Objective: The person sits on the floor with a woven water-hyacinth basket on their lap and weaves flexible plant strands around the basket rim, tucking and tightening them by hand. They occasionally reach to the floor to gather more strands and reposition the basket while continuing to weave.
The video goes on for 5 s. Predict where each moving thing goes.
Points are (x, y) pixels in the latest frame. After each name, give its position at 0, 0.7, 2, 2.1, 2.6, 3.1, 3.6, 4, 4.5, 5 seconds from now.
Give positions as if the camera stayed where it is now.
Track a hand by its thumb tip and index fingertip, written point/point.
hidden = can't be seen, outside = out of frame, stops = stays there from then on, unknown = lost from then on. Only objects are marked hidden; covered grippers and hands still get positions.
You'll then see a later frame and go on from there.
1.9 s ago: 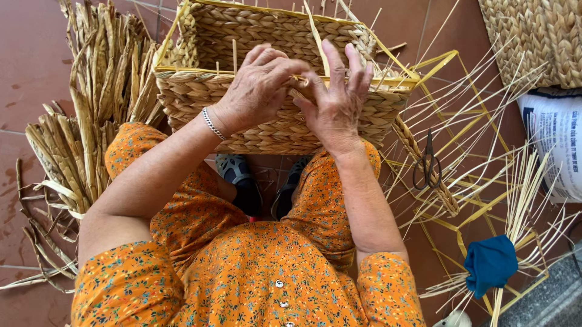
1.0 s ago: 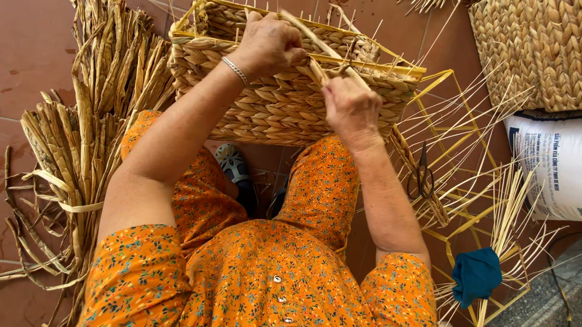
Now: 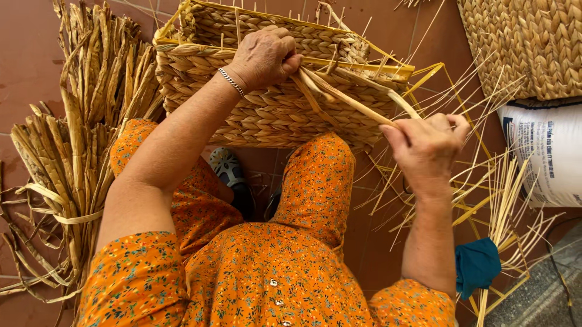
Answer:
dried hyacinth weaving strand: (355, 103) (326, 82) (320, 77) (321, 77) (335, 90) (346, 65) (334, 69) (337, 82) (357, 77) (359, 76)
left hand: (298, 56)/(287, 55) (306, 61)/(313, 58) (311, 59)/(304, 52) (310, 53)/(305, 50) (315, 81)/(328, 60) (324, 68)/(330, 57) (313, 83)/(313, 77) (316, 61)/(322, 50) (333, 71)/(347, 63) (347, 73)/(346, 66)
right hand: (375, 129)/(389, 131) (318, 113)/(337, 80) (324, 78)/(335, 85) (328, 78)/(337, 84) (343, 101)/(351, 96) (357, 64)/(361, 63) (334, 68)/(356, 68) (345, 81)/(351, 84) (362, 81)/(365, 78) (367, 68)/(372, 72)

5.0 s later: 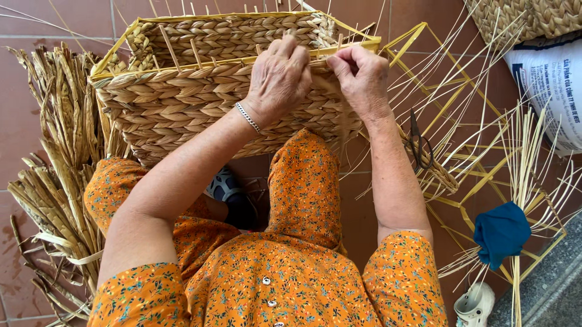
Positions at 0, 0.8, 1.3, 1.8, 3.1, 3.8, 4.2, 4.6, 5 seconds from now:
woven water-hyacinth basket with yellow rim: (232, 87) (231, 87) (231, 87) (234, 88) (246, 83) (238, 84) (185, 133) (230, 96) (233, 91)
dried hyacinth weaving strand: (320, 65) (316, 65) (307, 71) (329, 68) hidden hidden hidden hidden hidden
dried hyacinth weaving strand: hidden hidden hidden hidden hidden (69, 171) (252, 140) (443, 167) (320, 83)
left hand: (308, 64)/(303, 57) (302, 70)/(303, 60) (290, 77)/(293, 74) (309, 40)/(306, 18) (53, 191)/(60, 187) (54, 160)/(53, 159) (236, 149)/(227, 141) (264, 89)/(266, 80) (289, 80)/(295, 64)
right hand: (328, 54)/(335, 57) (322, 55)/(328, 50) (303, 62)/(322, 60) (356, 76)/(376, 84) (377, 69)/(395, 75) (375, 67)/(386, 64) (295, 137)/(284, 112) outside (335, 81)/(340, 81)

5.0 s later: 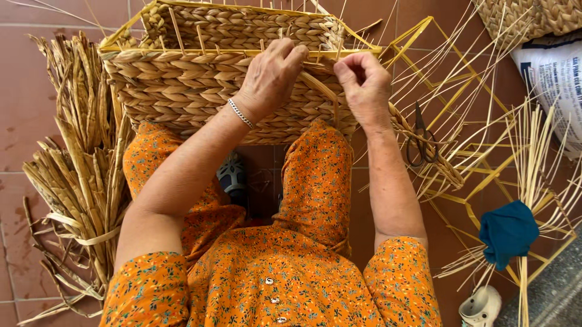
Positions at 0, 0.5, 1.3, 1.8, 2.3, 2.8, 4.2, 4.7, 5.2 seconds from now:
dried hyacinth weaving strand: (323, 69) (305, 65) (326, 63) (328, 63) (335, 71) (347, 69) (362, 76) (377, 60) (360, 64)
left hand: (293, 66)/(299, 50) (294, 81)/(295, 75) (312, 73)/(324, 59) (307, 71)/(313, 63) (308, 54)/(323, 35) (329, 71)/(341, 57) (343, 59)/(357, 42) (358, 69)/(360, 53) (342, 64)/(344, 62)
right hand: (338, 66)/(343, 67) (305, 63)/(318, 62) (335, 57)/(342, 56) (336, 57)/(357, 63) (335, 81)/(357, 80) (351, 83)/(357, 74) (358, 103)/(374, 86) (389, 50)/(398, 53) (365, 61)/(379, 67)

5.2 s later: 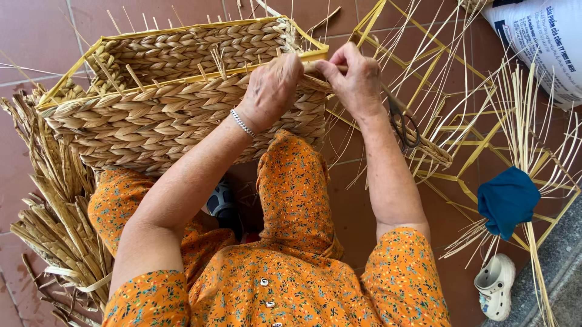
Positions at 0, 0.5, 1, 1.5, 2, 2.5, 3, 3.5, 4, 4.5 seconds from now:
dried hyacinth weaving strand: (314, 66) (382, 62) (381, 62) (366, 75) (379, 19) (385, 41) (373, 65) (379, 109) (335, 58) (343, 53)
left hand: (295, 71)/(295, 69) (301, 60)/(312, 32) (303, 60)/(305, 44) (312, 65)/(314, 55) (306, 65)/(320, 57) (314, 65)/(321, 62) (319, 61)/(321, 59) (322, 56)/(314, 57) (317, 39)/(301, 63) (296, 37)/(299, 54)
right hand: (318, 62)/(334, 65) (336, 98)/(342, 86) (388, 86)/(385, 83) (314, 78)/(316, 69) (305, 81)/(314, 70) (314, 79)/(318, 66) (335, 73)/(332, 67) (327, 64)/(322, 54) (349, 50)/(346, 56) (382, 38)/(375, 35)

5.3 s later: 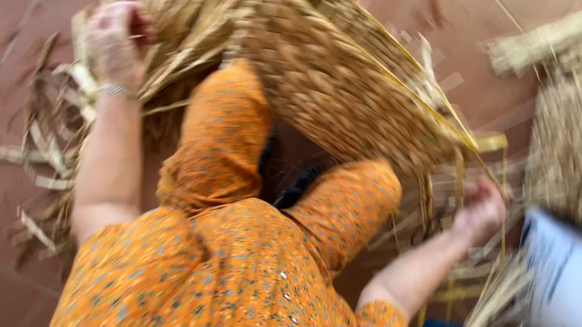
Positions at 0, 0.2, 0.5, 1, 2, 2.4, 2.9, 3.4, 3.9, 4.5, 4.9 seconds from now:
woven water-hyacinth basket with yellow rim: (355, 86) (355, 86) (355, 86) (355, 86) (355, 86) (355, 86) (355, 86) (355, 86) (345, 73) (350, 74) (352, 74)
tied bundle of dried hyacinth stalks: (145, 64) (145, 64) (91, 107) (88, 89) (112, 74) (77, 95) (96, 102) (101, 66) stops
dried hyacinth weaving strand: hidden hidden hidden hidden hidden (141, 91) outside (461, 131) (501, 207) (508, 209) (525, 198)
left hand: outside/(136, 7) (97, 22)/(108, 28) (141, 56)/(141, 53) (133, 32)/(133, 30) (117, 92)/(90, 73) (91, 112)/(43, 97) (113, 139)/(74, 101) (296, 90)/(308, 82) (443, 134)/(439, 130) (447, 137)/(439, 134) (452, 138)/(445, 135)
right hand: (494, 186)/(485, 179) (509, 216)/(491, 197) (479, 192)/(459, 193) (494, 190)/(500, 186) (237, 68)/(231, 59) (150, 32)/(149, 39) outside outside (468, 156)/(468, 158) (461, 140)/(461, 138) (455, 140)/(462, 140)

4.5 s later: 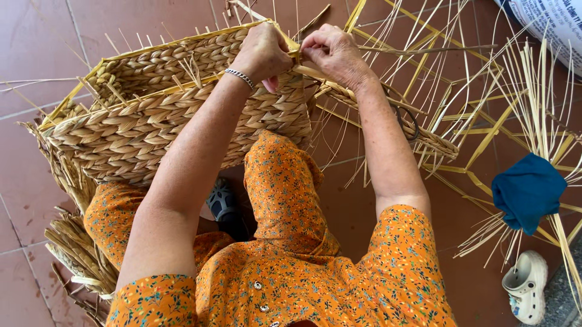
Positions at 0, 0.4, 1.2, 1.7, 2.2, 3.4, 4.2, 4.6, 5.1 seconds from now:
woven water-hyacinth basket with yellow rim: (182, 104) (180, 104) (184, 104) (147, 118) (199, 166) (175, 201) (175, 191) (163, 207) (177, 190)
dried hyacinth weaving strand: (400, 51) (395, 30) (314, 62) (269, 51) (112, 203) (102, 228) (161, 226) (96, 251) (111, 219)
left hand: (290, 61)/(285, 65) (289, 60)/(287, 62) (301, 54)/(290, 64) (229, 35)/(227, 49) (60, 204)/(67, 198) (70, 241)/(58, 244) (94, 219)/(98, 220) (102, 251)/(77, 208) (106, 233)/(94, 238)
right hand: (304, 50)/(302, 48) (296, 57)/(297, 51) (299, 53)/(297, 55) (281, 47)/(279, 47) (145, 204)/(147, 195) (125, 222)/(134, 207) (137, 242)/(138, 235) (98, 256)/(80, 254) (111, 219)/(125, 207)

